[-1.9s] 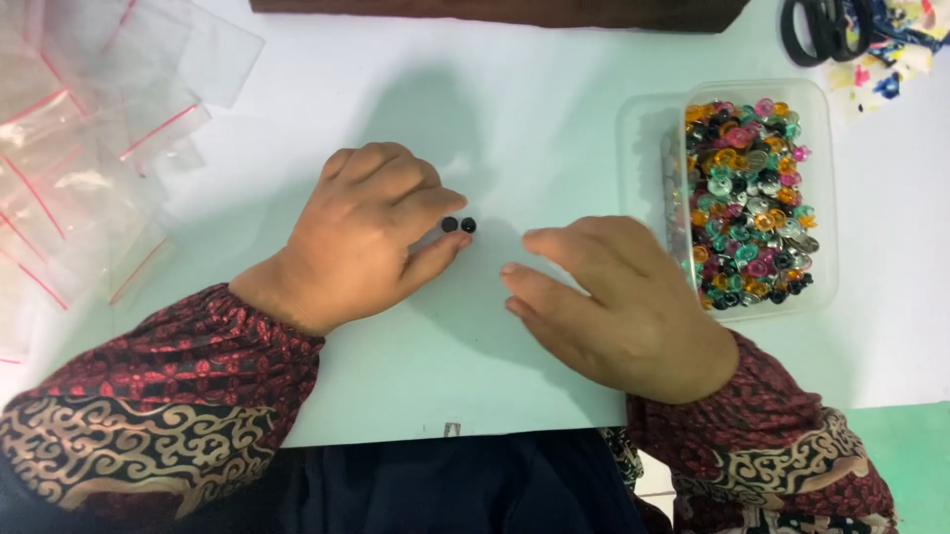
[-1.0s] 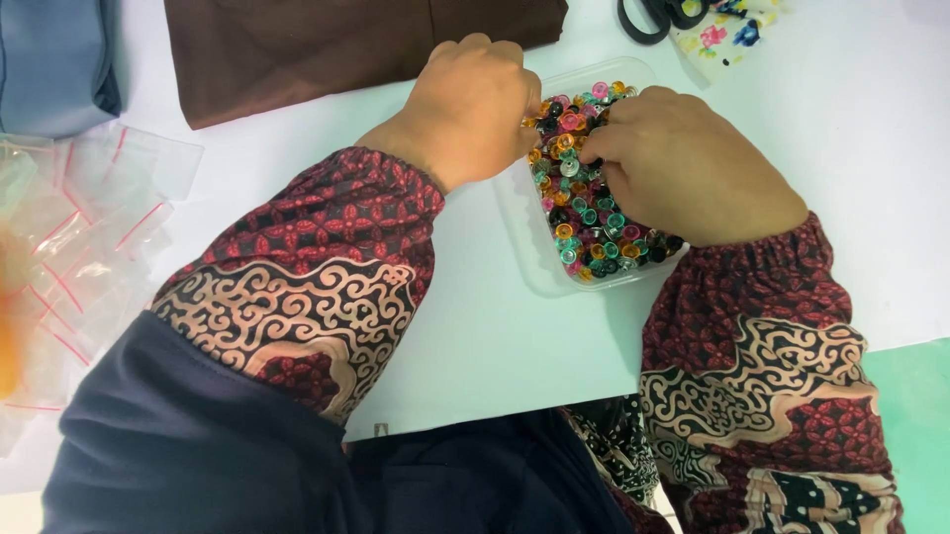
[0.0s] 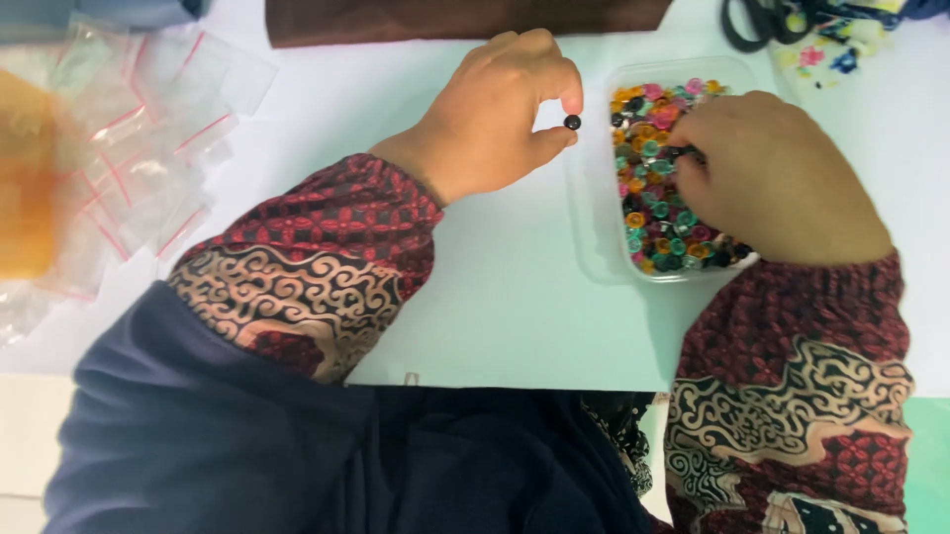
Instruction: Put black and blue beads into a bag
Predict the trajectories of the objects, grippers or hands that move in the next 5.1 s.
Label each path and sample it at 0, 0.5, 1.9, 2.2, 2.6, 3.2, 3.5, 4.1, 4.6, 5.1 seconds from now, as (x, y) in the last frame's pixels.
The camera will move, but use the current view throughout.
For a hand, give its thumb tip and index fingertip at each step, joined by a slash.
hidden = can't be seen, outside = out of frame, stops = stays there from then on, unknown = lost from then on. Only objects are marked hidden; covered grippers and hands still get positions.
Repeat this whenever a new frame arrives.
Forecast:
black bead: (572, 122) (387, 185) hidden hidden hidden (416, 196) stops
black bead: hidden hidden hidden hidden (625, 107) (414, 225) hidden hidden hidden hidden
left hand: (571, 133)/(570, 113) (392, 199)/(381, 179) (632, 99)/(637, 111) (627, 105)/(640, 102) (616, 107)/(631, 101) (402, 222)/(400, 220) (374, 203)/(382, 228) (419, 197)/(419, 200) (622, 123)/(621, 113) (600, 102)/(600, 114)
right hand: (691, 162)/(693, 170) (438, 190)/(427, 196) (743, 117)/(725, 108) (718, 144)/(729, 155) (729, 143)/(719, 137) (455, 244)/(451, 245) (447, 225)/(442, 218) (585, 164)/(584, 169) (705, 161)/(701, 161) (685, 187)/(710, 200)

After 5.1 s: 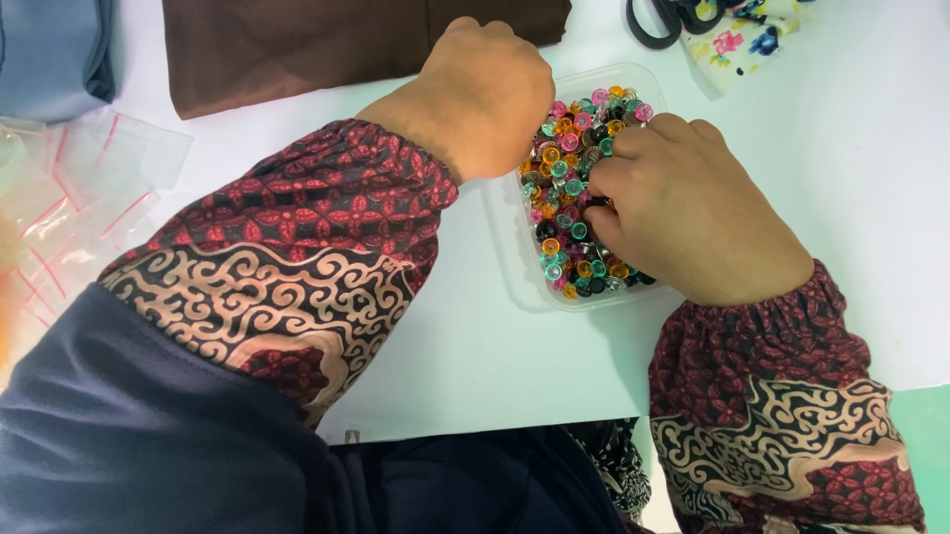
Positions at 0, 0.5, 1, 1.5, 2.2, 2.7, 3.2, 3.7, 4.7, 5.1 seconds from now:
black bead: hidden (496, 150) (288, 227) (321, 253) (314, 236) stops
black bead: (597, 200) (591, 174) (327, 321) (366, 255) stops
black bead: hidden hidden hidden hidden hidden hidden hidden hidden (275, 218) (308, 235)
black bead: hidden hidden hidden hidden hidden hidden hidden hidden (324, 282) (367, 224)
left hand: (501, 125)/(502, 137) (484, 152)/(490, 152) (278, 232)/(288, 221) (312, 253)/(306, 259) (296, 240)/(297, 226) (375, 194)/(379, 185) (539, 211)/(512, 229) (535, 205)/(523, 225) (274, 222)/(270, 214) (302, 237)/(296, 228)
right hand: (593, 202)/(622, 211) (596, 183)/(590, 158) (324, 324)/(313, 312) (360, 257)/(350, 249) (397, 231)/(380, 215) (615, 130)/(584, 119) (624, 129)/(608, 129) (620, 133)/(617, 129) (322, 274)/(317, 270) (363, 225)/(350, 213)

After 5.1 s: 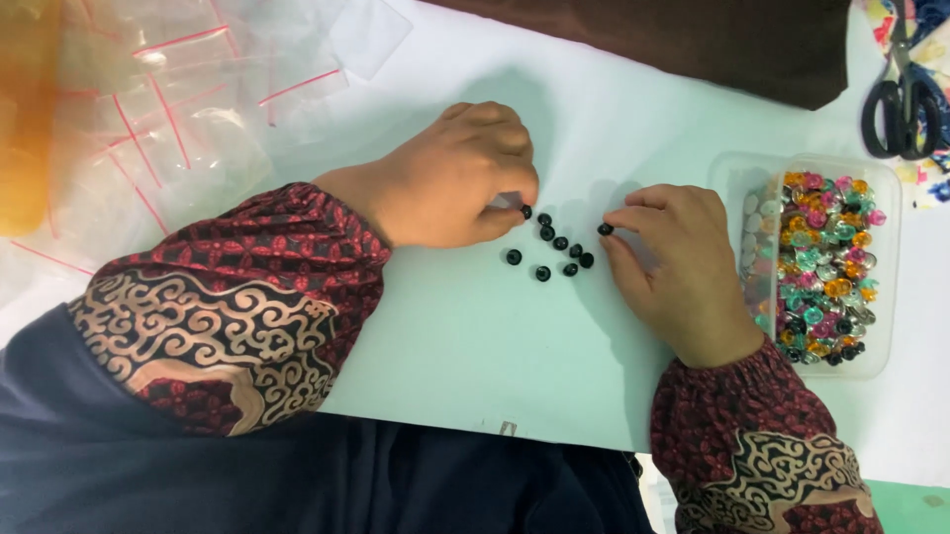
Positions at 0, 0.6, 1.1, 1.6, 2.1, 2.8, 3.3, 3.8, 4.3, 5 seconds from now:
black bead: (545, 220) (545, 220) (542, 220) (532, 242) stops
black bead: (525, 212) (527, 223) (527, 223) (519, 247) (509, 246) stops
black bead: (604, 228) (591, 244) stops
small clear zip bag: (365, 36) (365, 36) (365, 36) (365, 36) (365, 36) (365, 36) (365, 36) (365, 36) (321, 45) (438, 68)
left hand: (516, 212)/(519, 201) (499, 193)/(540, 198) (509, 208)/(548, 218) (500, 226)/(513, 240) (511, 280)/(529, 244) (519, 275)/(537, 244) (528, 288)/(530, 246) (297, 34)/(282, 17) (327, 103)/(279, 18) (319, 102)/(312, 40)
right hand: (610, 231)/(612, 216) (605, 254)/(591, 225) (566, 274)/(563, 232) (594, 258)/(577, 227) (625, 241)/(581, 234) (582, 268)/(568, 245) (576, 282)/(569, 233) (577, 260)/(575, 222) (349, 92)/(306, 36) (484, 116)/(479, 120)

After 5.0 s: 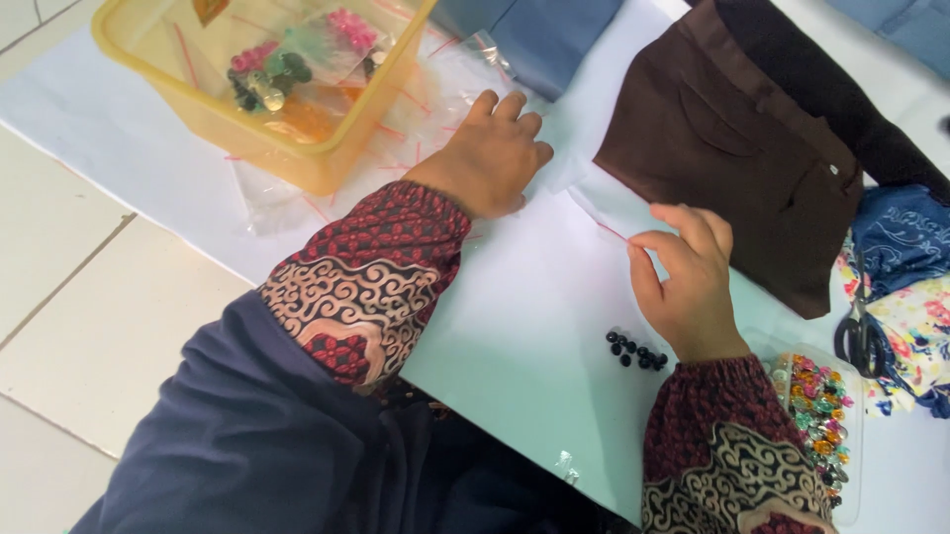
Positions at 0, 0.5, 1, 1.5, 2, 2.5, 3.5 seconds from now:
small clear zip bag: (609, 208) (671, 277) (654, 290) (642, 288) (646, 292) (657, 286) (642, 274)
left hand: (521, 197)/(530, 162) (688, 288)/(693, 278) (668, 287)/(663, 290) (657, 290)/(656, 292) (664, 302)/(672, 298) (656, 307)/(718, 272) (658, 294)/(689, 260)
right hand: (642, 246)/(636, 247) (687, 307)/(686, 307) (675, 306)/(691, 298) (672, 322)/(682, 321) (668, 322)/(668, 311) (660, 341)/(683, 290) (658, 373)/(658, 334)

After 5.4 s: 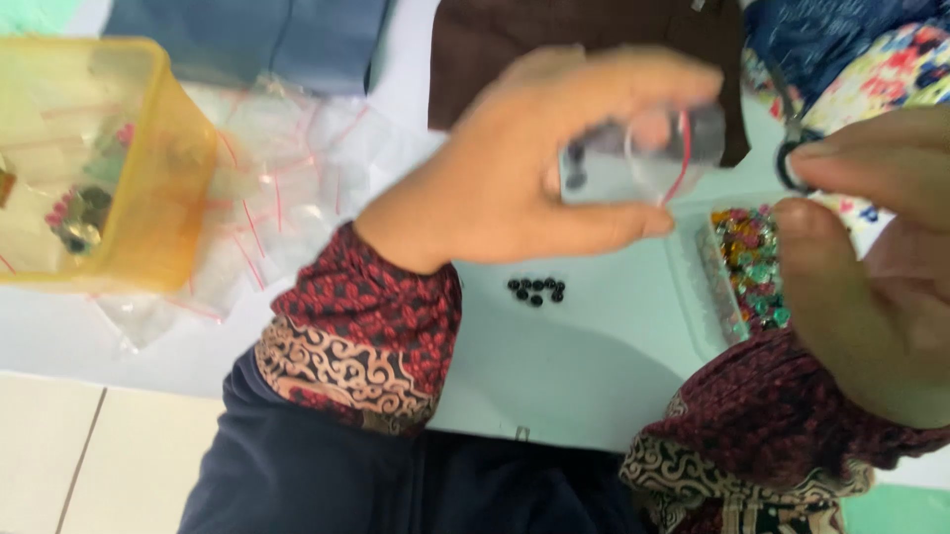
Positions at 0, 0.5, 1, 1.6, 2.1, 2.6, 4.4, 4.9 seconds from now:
small clear zip bag: (641, 156) (555, 179) (552, 200) (625, 197) (599, 158) (565, 109) hidden (592, 79)
left hand: (668, 208)/(700, 83) (589, 219)/(557, 148) (576, 260)/(554, 194) (637, 255)/(694, 156) unknown

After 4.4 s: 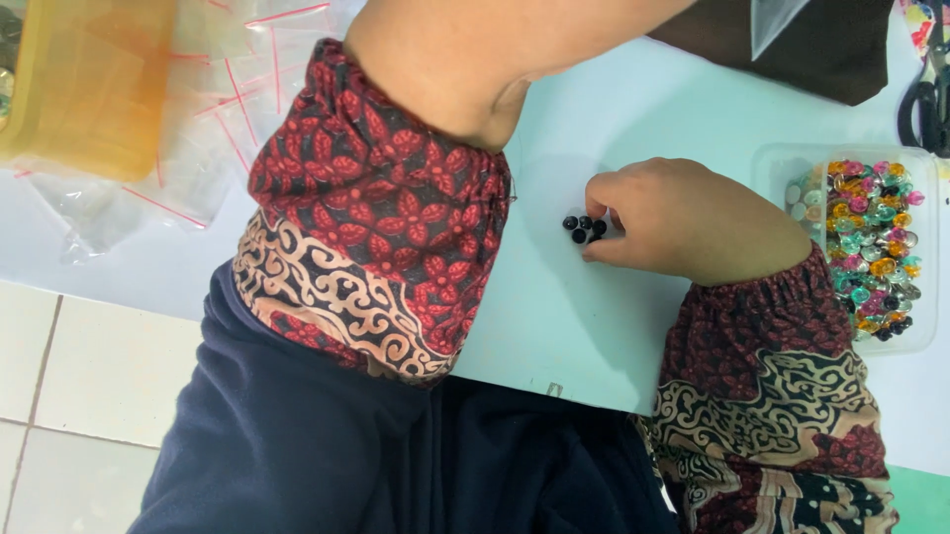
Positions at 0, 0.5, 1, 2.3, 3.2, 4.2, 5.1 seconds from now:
small clear zip bag: hidden outside (911, 120) outside (942, 121) outside (840, 63)
right hand: (589, 253)/(607, 235) (922, 139)/(946, 142) outside (593, 230)/(592, 250) outside (661, 229)/(684, 207) outside

